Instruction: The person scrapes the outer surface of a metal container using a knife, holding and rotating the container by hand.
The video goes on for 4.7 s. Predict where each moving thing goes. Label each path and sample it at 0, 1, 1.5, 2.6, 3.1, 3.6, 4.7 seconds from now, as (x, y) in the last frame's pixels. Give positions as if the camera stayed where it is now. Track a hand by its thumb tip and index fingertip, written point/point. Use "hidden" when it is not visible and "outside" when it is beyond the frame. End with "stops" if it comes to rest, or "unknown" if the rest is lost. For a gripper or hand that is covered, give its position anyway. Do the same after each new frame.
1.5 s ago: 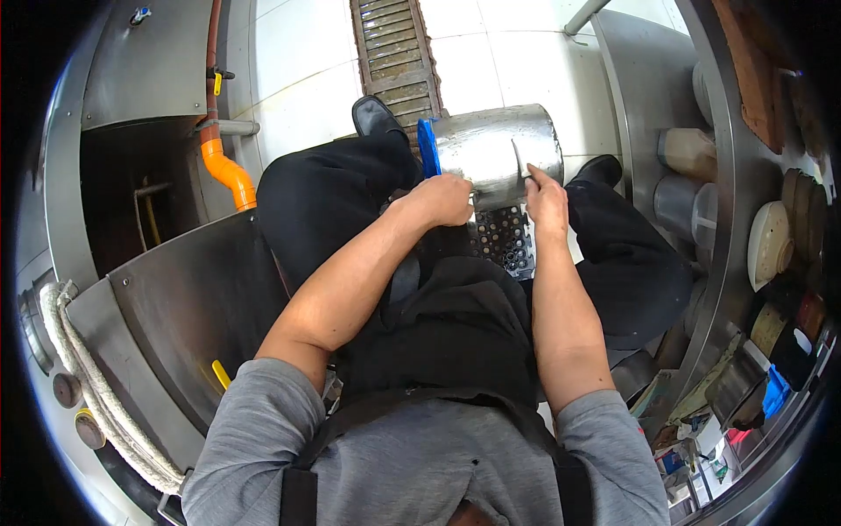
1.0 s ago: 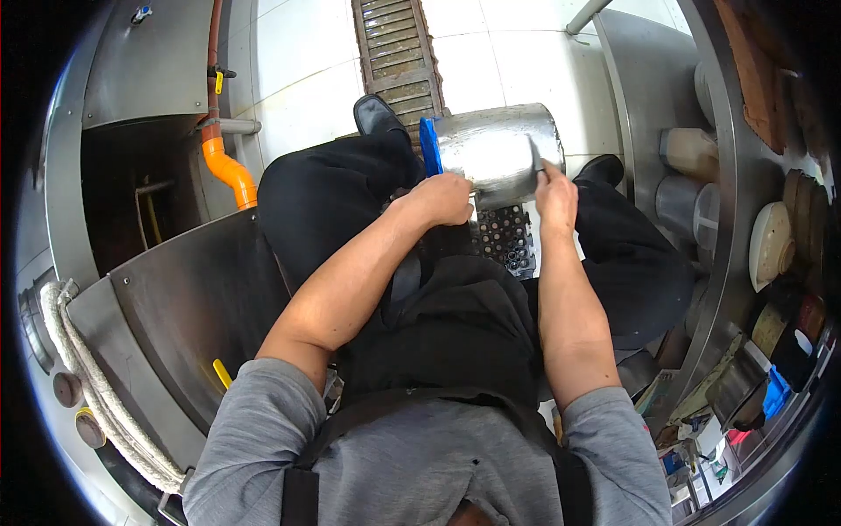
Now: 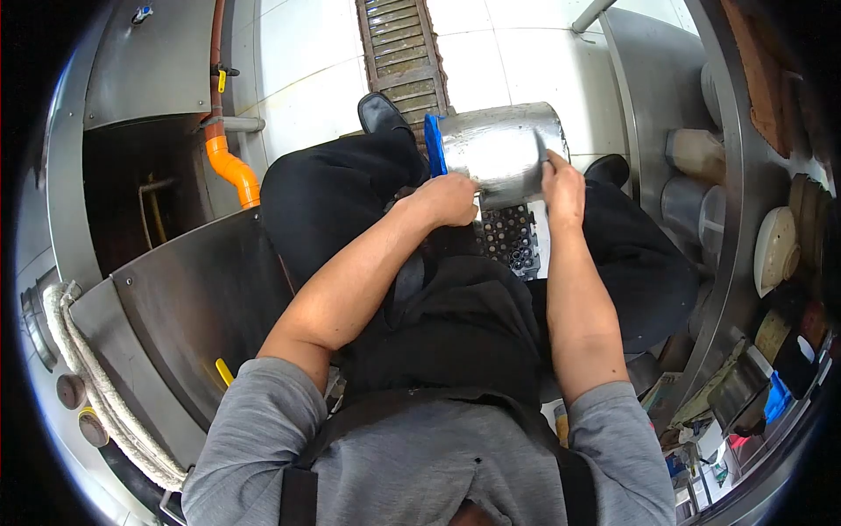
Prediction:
steel pot with blue lid: (498, 154) (498, 155) (498, 155) (498, 154) (498, 154) (499, 154) (506, 174)
small knife: (543, 154) (524, 172) (494, 179) (508, 185) (499, 186) (513, 185) (548, 197)
left hand: (472, 209)/(462, 198) (471, 207)/(464, 197) (472, 208)/(465, 198) (472, 209)/(467, 196) (474, 208)/(469, 196) (468, 207)/(459, 202) (445, 232)/(449, 220)
right hand: (546, 162)/(549, 153) (528, 185)/(530, 168) (506, 191)/(504, 173) (514, 193)/(509, 173) (510, 201)/(504, 182) (518, 194)/(523, 179) (550, 213)/(554, 203)

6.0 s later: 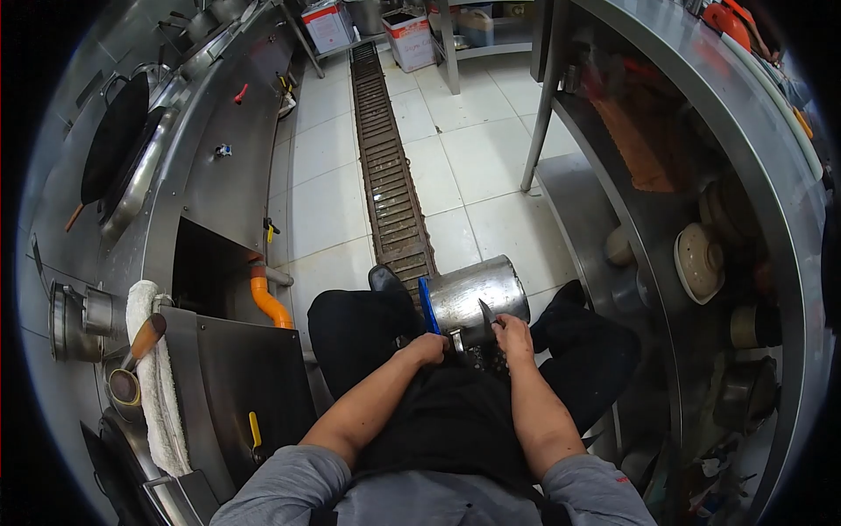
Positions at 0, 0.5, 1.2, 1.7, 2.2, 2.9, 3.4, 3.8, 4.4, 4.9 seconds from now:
small knife: (490, 316) (489, 316) (494, 314) (503, 309) (501, 313) (504, 305) (479, 308) (473, 308) (490, 306) (481, 308)
left hand: (437, 357)/(446, 349) (439, 357)/(446, 348) (428, 314)/(424, 320) (430, 292)/(428, 297) (434, 297)/(432, 300) (419, 322)/(419, 319) (422, 312)/(416, 315) (421, 310)/(414, 313) (420, 310)/(413, 313) (432, 308)/(428, 315)
right hand: (495, 325)/(500, 316) (495, 324)/(499, 316) (499, 322)/(503, 316) (507, 319)/(510, 315) (505, 320)/(507, 315) (506, 313)/(509, 301) (488, 318)/(488, 304) (483, 320)/(481, 306) (491, 315)/(492, 301) (487, 316)/(485, 302)

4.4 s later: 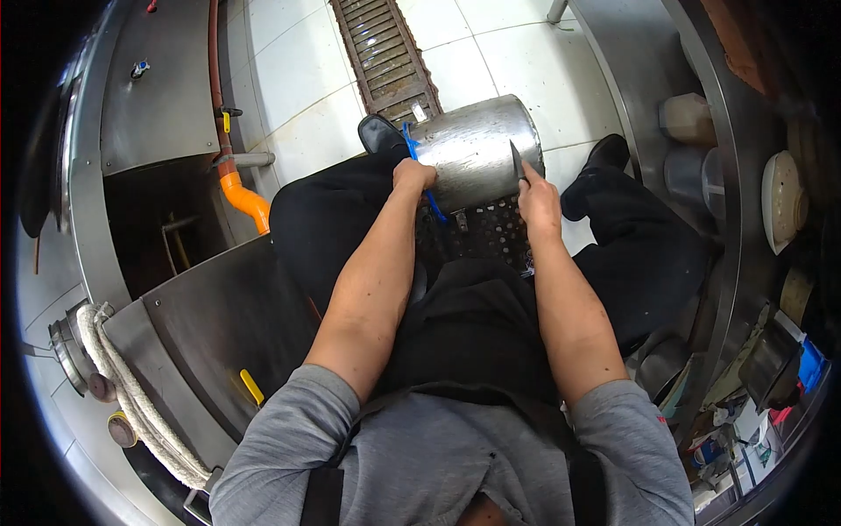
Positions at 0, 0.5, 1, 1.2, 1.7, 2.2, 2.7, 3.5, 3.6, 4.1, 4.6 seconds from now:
small knife: (519, 168) (508, 173) (487, 184) (529, 164) (503, 179) (497, 180) (524, 164) (511, 168) (506, 167) (523, 160) (498, 180)
left hand: (426, 173)/(417, 177) (441, 173)/(436, 181) (442, 190)/(436, 194) stops
right hand: (521, 182)/(521, 162) (516, 185)/(513, 164) (500, 196)/(493, 178) (534, 179)/(532, 160) (510, 189)/(504, 171) (505, 192)/(498, 173) (524, 178)/(523, 159) (518, 176)/(514, 161) (513, 175)/(511, 162) (528, 170)/(526, 156) (507, 189)/(504, 176)

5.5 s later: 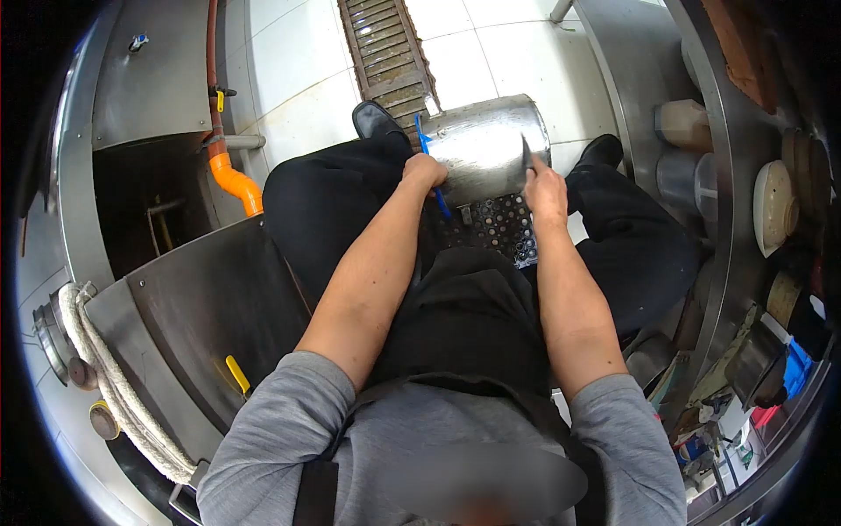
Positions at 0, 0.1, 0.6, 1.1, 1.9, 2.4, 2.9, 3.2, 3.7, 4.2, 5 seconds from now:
small knife: (527, 158) (510, 164) (522, 160) (509, 175) (521, 173) (528, 166) (499, 176) (514, 173) (494, 177) (520, 173) (519, 164)
left hand: (436, 172)/(430, 178) (437, 172)/(432, 176) (435, 173)/(430, 177) (436, 172)/(432, 176) (437, 171)/(430, 174) (437, 168)/(429, 171) (437, 166)/(425, 166) (437, 167)/(426, 169) (439, 165)/(426, 165) (419, 159)/(409, 161) (427, 162)/(415, 162)
right hand: (527, 173)/(527, 160) (517, 175)/(516, 161) (527, 174)/(527, 161) (522, 184)/(520, 166) (526, 185)/(526, 168) (527, 181)/(530, 166) (507, 189)/(507, 175) (517, 183)/(518, 169) (505, 190)/(504, 176) (524, 192)/(519, 182) (528, 186)/(521, 179)

